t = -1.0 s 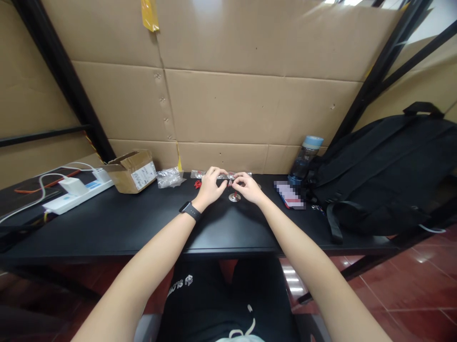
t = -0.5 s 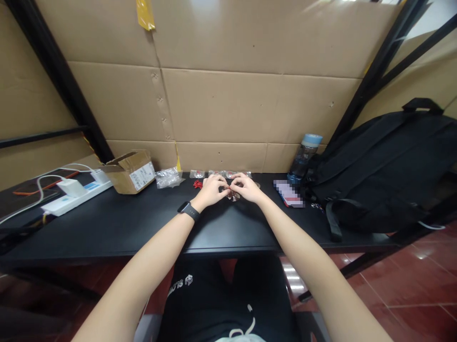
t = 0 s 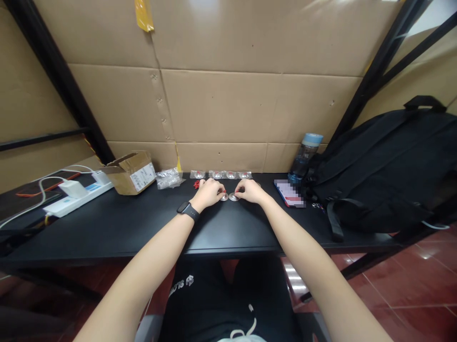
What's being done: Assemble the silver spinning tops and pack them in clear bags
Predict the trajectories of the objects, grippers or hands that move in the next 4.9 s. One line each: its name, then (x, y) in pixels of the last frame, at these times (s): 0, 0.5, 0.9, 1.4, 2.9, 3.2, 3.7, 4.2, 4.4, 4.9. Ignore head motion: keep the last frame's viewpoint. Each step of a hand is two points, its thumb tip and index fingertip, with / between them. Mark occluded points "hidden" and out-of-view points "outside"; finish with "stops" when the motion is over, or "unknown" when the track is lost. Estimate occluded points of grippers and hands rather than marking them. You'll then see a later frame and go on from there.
silver spinning top with red stem: (224, 197) (225, 197) (226, 196) (223, 182) (226, 184) (226, 182) hidden hidden hidden hidden
silver spinning top with red stem: (233, 197) (233, 197) (236, 195) (235, 188) (232, 186) (231, 184) (234, 183) (242, 177) (247, 176) (245, 182)
small clear plastic bag: hidden hidden hidden hidden hidden hidden (171, 176) (205, 166) (230, 191) (233, 193)
left hand: (224, 194)/(223, 195) (221, 193)/(222, 195) (224, 193)/(224, 196) (221, 181)/(221, 182) (224, 183)/(225, 184) (224, 184)/(225, 185) (178, 181)/(168, 176) (208, 176)/(208, 177) (234, 200)/(235, 200) (238, 213)/(241, 203)
right hand: (236, 195)/(236, 195) (235, 196)/(234, 196) (238, 192)/(237, 193) (239, 186)/(239, 186) (229, 185)/(226, 177) (227, 190)/(225, 178) (230, 189)/(228, 178) (237, 182)/(236, 172) (242, 182)/(242, 171) (243, 188)/(243, 179)

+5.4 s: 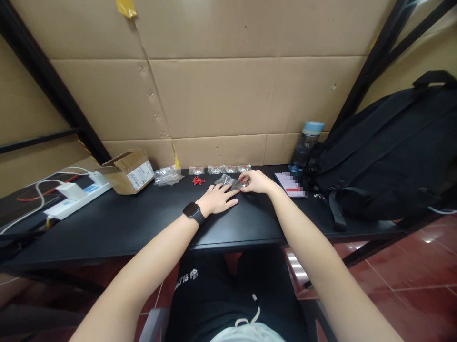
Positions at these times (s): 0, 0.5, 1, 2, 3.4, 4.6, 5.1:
silver spinning top with red stem: (242, 183) (241, 186) (235, 189) (228, 182) (237, 183) (232, 187) (232, 186)
small clear plastic bag: (228, 182) (228, 183) (227, 183) (228, 182) (238, 186) (232, 186) (232, 186)
left hand: (238, 201)/(239, 191) (235, 201)/(239, 193) (233, 200)/(239, 195) (229, 198)/(233, 191) (227, 194)/(235, 188) (225, 188)/(223, 195) (221, 193)/(230, 184)
right hand: (243, 191)/(240, 182) (240, 191)/(240, 186) (242, 191)/(239, 190) (234, 186)/(238, 178) (248, 186)/(243, 180) unknown

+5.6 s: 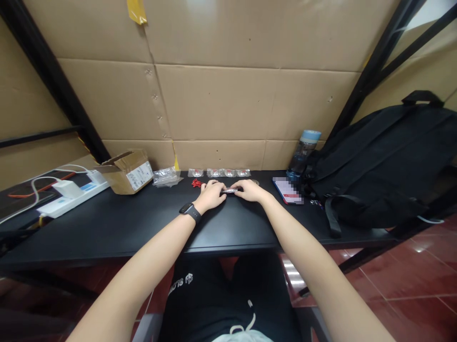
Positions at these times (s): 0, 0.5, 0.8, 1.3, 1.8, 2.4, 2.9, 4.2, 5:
silver spinning top with red stem: (230, 191) (228, 182) (257, 173) (255, 170) hidden hidden hidden hidden hidden
small clear plastic bag: (230, 191) (226, 183) (257, 173) (254, 170) (256, 172) hidden hidden hidden (257, 174)
silver spinning top disc: hidden hidden (253, 183) (253, 183) (253, 183) (253, 183) (252, 182) (252, 173) (233, 177)
small red plastic stem: hidden hidden hidden hidden hidden hidden (198, 182) (216, 181) (226, 176)
left hand: (225, 195)/(226, 192) (225, 187)/(224, 183) (223, 196)/(225, 194) (224, 199)/(226, 196) (222, 197)/(224, 196) (217, 193)/(221, 192) (197, 184)/(199, 182) (218, 182)/(220, 183) (223, 173)/(225, 176)
right hand: (236, 193)/(230, 190) (230, 187)/(231, 185) (259, 176)/(261, 174) (258, 175)/(262, 171) (257, 172)/(261, 170) (254, 178)/(252, 176) (251, 186)/(249, 180) (249, 180)/(247, 173) (227, 180)/(229, 172)

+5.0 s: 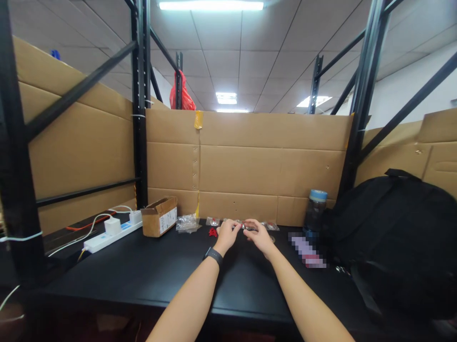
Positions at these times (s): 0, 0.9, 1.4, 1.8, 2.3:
left hand: (239, 223)/(241, 226) (240, 230)/(241, 230) (241, 229)/(241, 230) (241, 230)/(241, 231) (241, 234)/(241, 235)
right hand: (243, 230)/(245, 222) (242, 235)/(243, 225) (243, 235)/(243, 226) (242, 237)/(242, 227) (243, 243)/(242, 226)

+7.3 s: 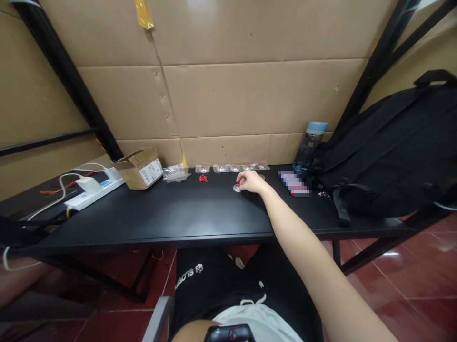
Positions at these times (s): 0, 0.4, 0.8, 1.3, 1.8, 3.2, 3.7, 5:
silver spinning top disc: (237, 188) (236, 188) (238, 187) (238, 186) (240, 179) (241, 177) hidden hidden
silver spinning top disc: hidden hidden hidden hidden hidden (250, 166) (235, 171) (235, 173)
small red plastic stem: hidden hidden hidden hidden (205, 178) (226, 172) (230, 171) (230, 172)
right hand: (241, 190)/(238, 185) (242, 186)/(237, 185) (238, 186)/(236, 185) (237, 183)/(236, 183) (244, 175)/(244, 174) (245, 170)/(247, 163) (232, 177)/(233, 167) (229, 181)/(232, 171)

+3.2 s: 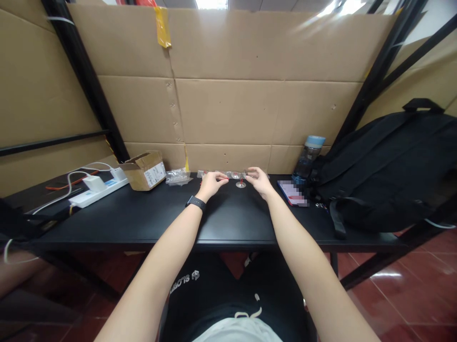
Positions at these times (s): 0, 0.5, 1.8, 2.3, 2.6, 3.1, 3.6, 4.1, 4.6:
silver spinning top disc: (250, 174) (236, 178) (235, 179) (233, 181) stops
small red plastic stem: (227, 179) (231, 178) (231, 178) (230, 180) (230, 180) (231, 182) (234, 182) stops
left hand: (228, 181)/(228, 180) (229, 179)/(231, 178) (229, 181)/(230, 181) (229, 182)/(231, 182) (229, 183)/(230, 183) (230, 184)/(232, 184) (234, 193)/(236, 180) (235, 193)/(237, 182) (234, 190)/(234, 180)
right hand: (245, 178)/(248, 171) (232, 183)/(234, 174) (230, 187)/(233, 177) (230, 183)/(234, 185) (231, 184)/(234, 186) (231, 185)/(234, 188) (234, 185)/(236, 189) (235, 186)/(236, 190) (238, 183)/(240, 186)

